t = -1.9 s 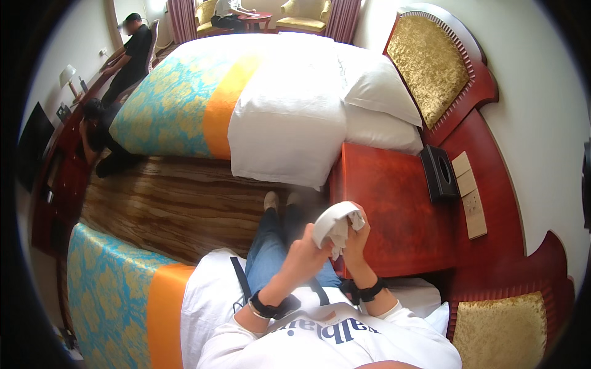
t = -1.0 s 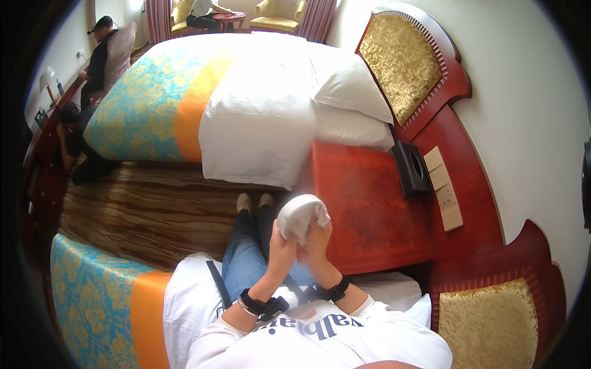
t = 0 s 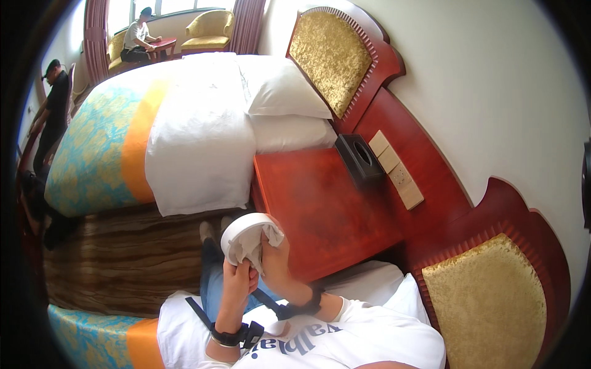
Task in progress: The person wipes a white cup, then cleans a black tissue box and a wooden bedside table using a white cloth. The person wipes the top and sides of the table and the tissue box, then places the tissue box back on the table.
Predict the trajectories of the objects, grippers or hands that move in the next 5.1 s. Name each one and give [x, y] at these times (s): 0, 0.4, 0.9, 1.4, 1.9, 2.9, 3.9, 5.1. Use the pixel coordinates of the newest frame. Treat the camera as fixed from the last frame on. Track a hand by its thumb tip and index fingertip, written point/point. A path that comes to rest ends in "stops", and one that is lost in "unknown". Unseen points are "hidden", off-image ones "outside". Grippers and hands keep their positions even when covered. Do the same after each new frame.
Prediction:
white round ceramic cup (ashtray): [248, 234] [241, 251] [246, 234] [222, 234] [251, 250] [239, 266] [244, 266] [236, 262]
white cloth: [253, 244] [247, 262] [250, 247] [272, 255] [274, 276] [250, 251] [266, 242] [242, 278]
left hand: [248, 256]/[251, 248] [237, 266]/[234, 247] [241, 255]/[239, 246] [220, 254]/[225, 251] [241, 256]/[233, 241] [201, 254]/[235, 233] [218, 252]/[240, 238] [211, 252]/[239, 238]
right hand: [260, 233]/[260, 217] [252, 247]/[224, 223] [255, 234]/[250, 224] [288, 235]/[274, 229] [278, 237]/[263, 234] [260, 253]/[257, 238] [248, 253]/[242, 247] [249, 284]/[242, 278]

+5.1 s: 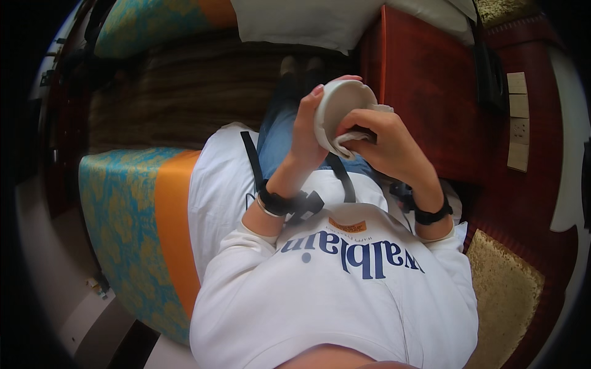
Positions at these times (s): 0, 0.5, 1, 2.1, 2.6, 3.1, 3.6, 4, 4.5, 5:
white round ceramic cup (ashtray): [344, 111] [335, 114] [348, 119] [368, 119] [362, 113] [437, 131] [460, 143] [463, 141] stops
white cloth: [353, 138] [453, 124] [404, 123] [366, 121] [431, 122] [443, 137] stops
left hand: [315, 85]/[359, 81] [302, 79]/[356, 79] [314, 80]/[364, 87] [338, 94]/[364, 98] [328, 82]/[363, 82] [416, 94]/[436, 107] [400, 153]/[412, 136] [389, 158]/[410, 138] [388, 156]/[409, 139] [394, 153]/[411, 138]
right hand: [347, 145]/[343, 134] [460, 119]/[463, 112] [416, 129]/[415, 116] [362, 145]/[359, 136] [419, 136]/[423, 125] [428, 142]/[429, 129] [455, 154]/[453, 154] [455, 152]/[463, 149] [484, 90]/[499, 86] [475, 91]/[490, 93]

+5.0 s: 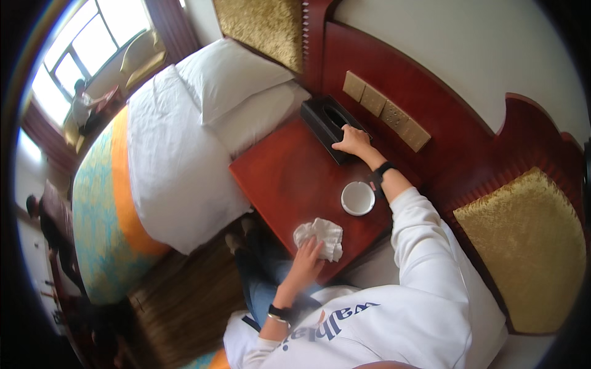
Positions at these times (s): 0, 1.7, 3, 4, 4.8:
white cloth: [319, 238] [356, 214] [284, 228] [307, 287] [279, 211]
black tissue box: [334, 127] [297, 247] [306, 252] [310, 247] [315, 253]
left hand: [323, 262]/[322, 242] [285, 252]/[265, 236] [310, 284]/[286, 255] [284, 273]/[294, 263] [298, 264]/[291, 256]
right hand: [334, 147]/[345, 129] [365, 218]/[364, 213] [287, 235]/[281, 231] [313, 299]/[307, 301] [276, 213]/[275, 207]

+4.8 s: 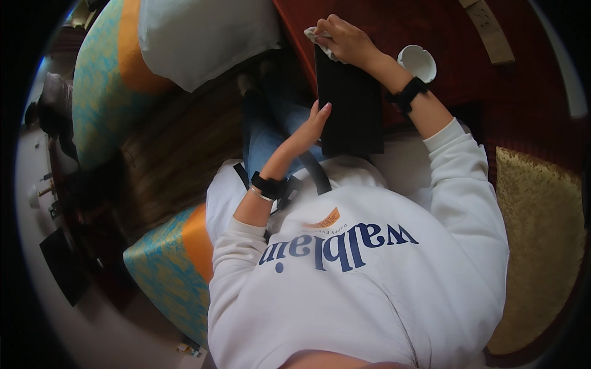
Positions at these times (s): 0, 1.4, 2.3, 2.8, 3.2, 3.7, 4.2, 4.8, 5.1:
white cloth: [321, 42] [365, 127] [387, 151] [367, 135] [332, 142] [333, 135] [323, 53] [391, 56] [392, 85]
black tissue box: [350, 101] [352, 91] [353, 94] [353, 92] [353, 89] [350, 90] [353, 104] [351, 93] [348, 84]
left hand: [328, 104]/[318, 99] [330, 107]/[316, 106] [334, 110]/[319, 104] [336, 108]/[319, 104] [336, 109]/[321, 102] [306, 103]/[325, 105] [342, 140]/[321, 105] [335, 115]/[315, 100] [341, 115]/[322, 82]
right hand: [319, 40]/[320, 33] [370, 136]/[363, 134] [387, 151]/[387, 144] [374, 137]/[368, 132] [338, 154]/[333, 152] [342, 144]/[336, 141] [327, 51]/[317, 43] [385, 42]/[383, 37] [384, 63]/[382, 48]

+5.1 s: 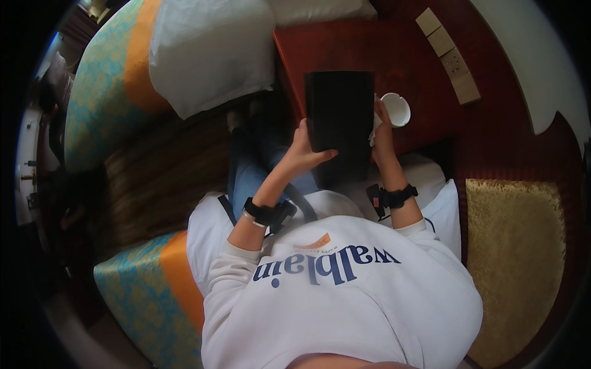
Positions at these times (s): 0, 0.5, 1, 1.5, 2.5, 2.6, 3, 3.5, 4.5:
white cloth: [376, 127] [400, 135] [404, 113] [344, 104] [304, 111] [318, 108] [390, 95] [378, 155] [304, 127]
black tissue box: [340, 125] [361, 113] [354, 122] [339, 126] [374, 118] [346, 126] [351, 124] [362, 123] [312, 154]
left hand: [332, 150]/[317, 121] [331, 150]/[310, 101] [325, 153]/[308, 107] [339, 156]/[315, 96] [339, 150]/[330, 108] [341, 152]/[321, 104] [346, 160]/[313, 95] [362, 150]/[360, 87] [304, 183]/[268, 129]
right hand: [372, 108]/[370, 96] [407, 101]/[405, 84] [411, 98]/[408, 86] [350, 107]/[353, 96] [313, 123]/[291, 99] [335, 110]/[318, 81] [391, 89]/[384, 65] [386, 112]/[374, 91] [308, 136]/[303, 108]

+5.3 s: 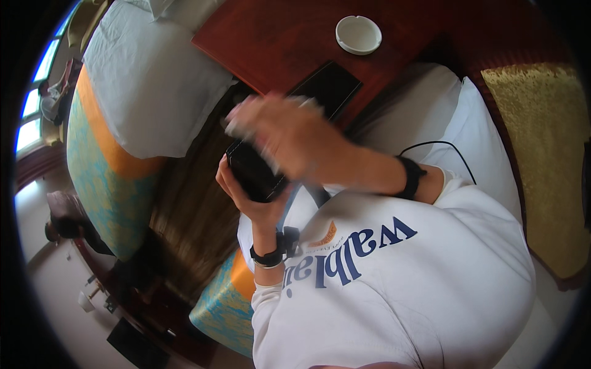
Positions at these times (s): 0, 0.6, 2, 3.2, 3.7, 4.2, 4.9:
white cloth: [254, 134] [327, 69] [335, 109] [316, 66] [337, 106] [304, 98] [319, 86]
black tissue box: [286, 138] [284, 138] [246, 113] [318, 140] [293, 162] [255, 152] [273, 153]
left hand: [290, 176]/[224, 157] [290, 184]/[223, 163] [202, 215]/[192, 181] [298, 148]/[292, 128] [298, 184]/[237, 134] [207, 193]/[197, 154] [191, 175]/[190, 145]
right hand: [267, 132]/[244, 116] [329, 62]/[315, 51] [331, 72]/[309, 76] [330, 53]/[302, 39] [352, 108]/[332, 57] [310, 101]/[300, 85] [335, 79]/[313, 79]

